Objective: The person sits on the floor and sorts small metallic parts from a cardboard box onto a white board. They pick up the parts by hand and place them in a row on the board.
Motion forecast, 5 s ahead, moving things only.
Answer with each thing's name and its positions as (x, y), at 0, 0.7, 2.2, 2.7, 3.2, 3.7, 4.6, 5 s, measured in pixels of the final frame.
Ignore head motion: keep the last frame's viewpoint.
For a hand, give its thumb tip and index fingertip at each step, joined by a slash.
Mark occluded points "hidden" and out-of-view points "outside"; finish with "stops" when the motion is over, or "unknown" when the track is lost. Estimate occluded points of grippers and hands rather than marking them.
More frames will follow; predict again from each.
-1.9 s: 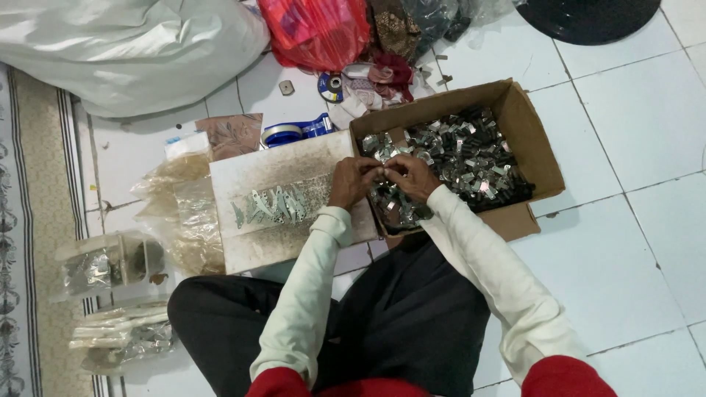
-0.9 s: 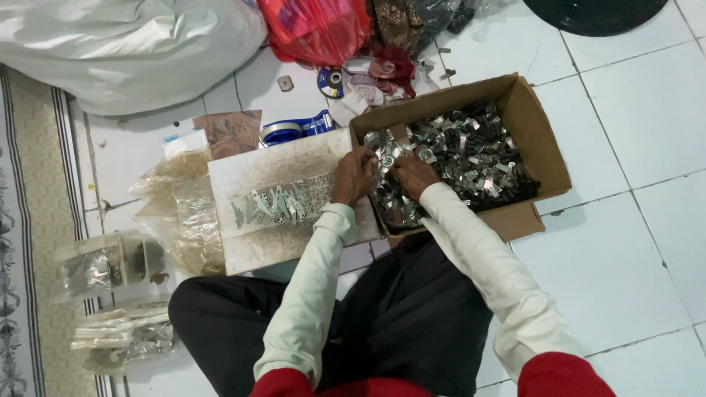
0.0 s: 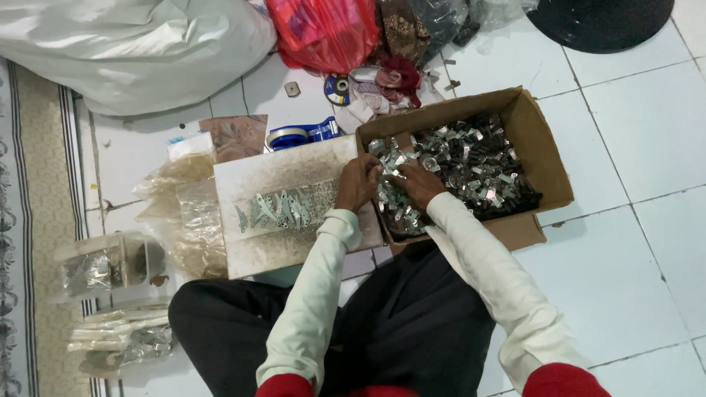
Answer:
small flat silver metal pieces: (379, 167) (377, 166) hidden hidden hidden hidden (376, 191) (287, 202)
left hand: (381, 168)/(381, 166) (376, 165)/(379, 162) (409, 218)/(412, 210) (406, 214)/(406, 217) (410, 218)/(405, 226) (411, 216)/(408, 226) (377, 193)/(380, 187) (282, 194)/(281, 190)
right hand: (408, 194)/(390, 181) (419, 178)/(409, 161) (394, 165)/(385, 167) (384, 163)/(381, 164) (385, 181)/(385, 181) (371, 160)/(371, 157) (415, 151)/(413, 141) (303, 196)/(300, 194)

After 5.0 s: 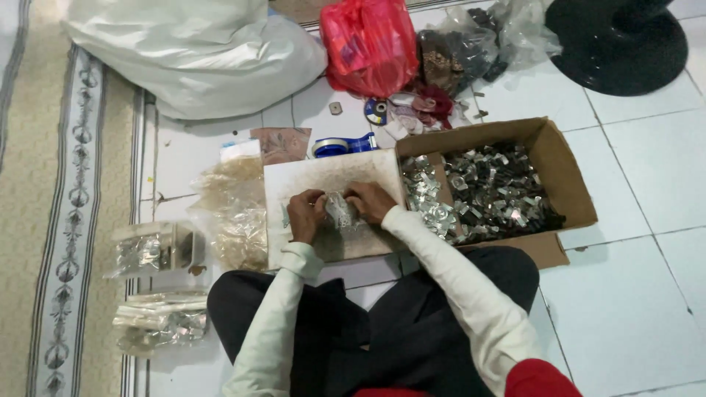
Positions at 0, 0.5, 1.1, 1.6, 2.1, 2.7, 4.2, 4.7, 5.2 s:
thin silver metal strip: hidden hidden hidden hidden hidden hidden hidden (442, 208) (432, 197)
left hand: (324, 195)/(323, 192) (332, 186)/(332, 181) (398, 232)/(400, 223) (403, 224)/(404, 214) (398, 220)/(398, 212) (396, 220)/(397, 211) (398, 221)/(400, 213) (416, 208)/(417, 199) (427, 205)/(432, 202)
right hand: (346, 196)/(343, 194) (449, 158)/(449, 147) (482, 162)/(485, 160) (443, 175)/(441, 164) (427, 188)/(420, 178) (440, 201)/(434, 194) (435, 225)/(427, 228) (435, 215)/(431, 212) (434, 199)/(434, 187)

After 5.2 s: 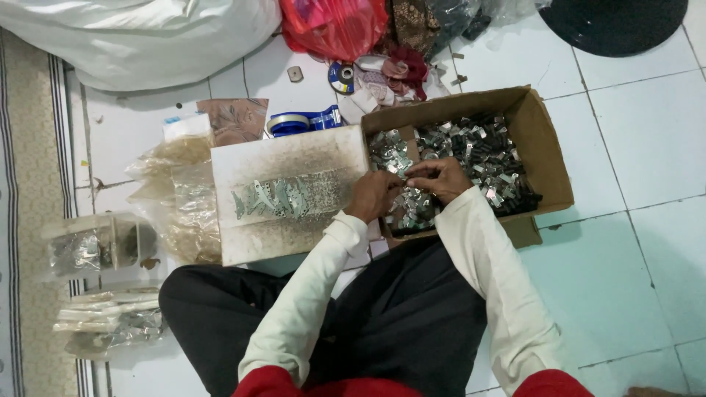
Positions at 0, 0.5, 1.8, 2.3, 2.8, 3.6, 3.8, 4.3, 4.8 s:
left hand: (399, 189)/(405, 185) (403, 218)/(403, 223) (395, 227)/(397, 224) (393, 226)/(393, 228) (394, 226)/(394, 228) (402, 226)/(401, 223) stops
right hand: (406, 184)/(406, 171) (414, 186)/(407, 183) (400, 187)/(386, 188) (378, 155)/(373, 151) (403, 168)/(393, 164) (402, 183)/(402, 157) (397, 203)/(398, 160) (384, 164)/(372, 150) (395, 162)/(387, 165)

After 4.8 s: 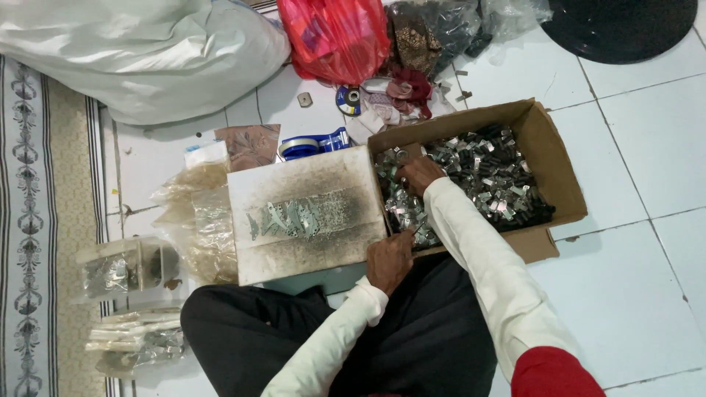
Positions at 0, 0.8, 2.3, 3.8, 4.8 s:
left hand: (413, 240)/(412, 236) (411, 239)/(413, 237) (411, 237)/(410, 235) (423, 250)/(428, 251) (422, 252)/(427, 249)
right hand: (405, 178)/(397, 182) (396, 180)/(391, 176) (394, 195)/(389, 180) (434, 186)/(428, 179) (429, 195)/(424, 187)

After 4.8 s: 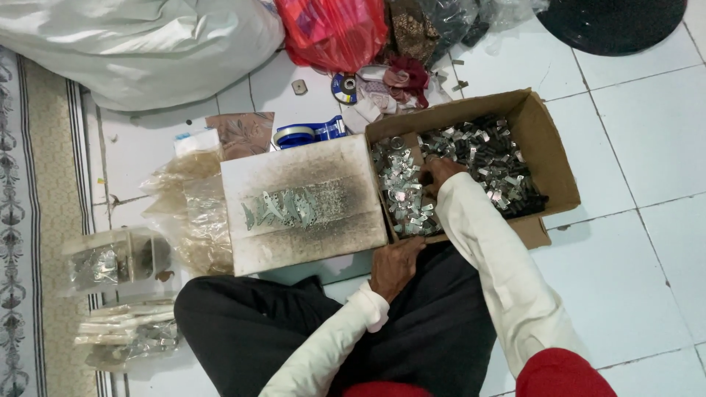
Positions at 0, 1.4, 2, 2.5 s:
thin silver metal strip: hidden hidden (433, 251) (400, 198)
left hand: (420, 245)/(425, 241) (419, 246)/(426, 243) (414, 252)/(427, 241) (402, 194)/(401, 189)
right hand: (425, 188)/(421, 180) (410, 213)/(415, 210) (411, 234)/(413, 218) (413, 231)/(406, 222)

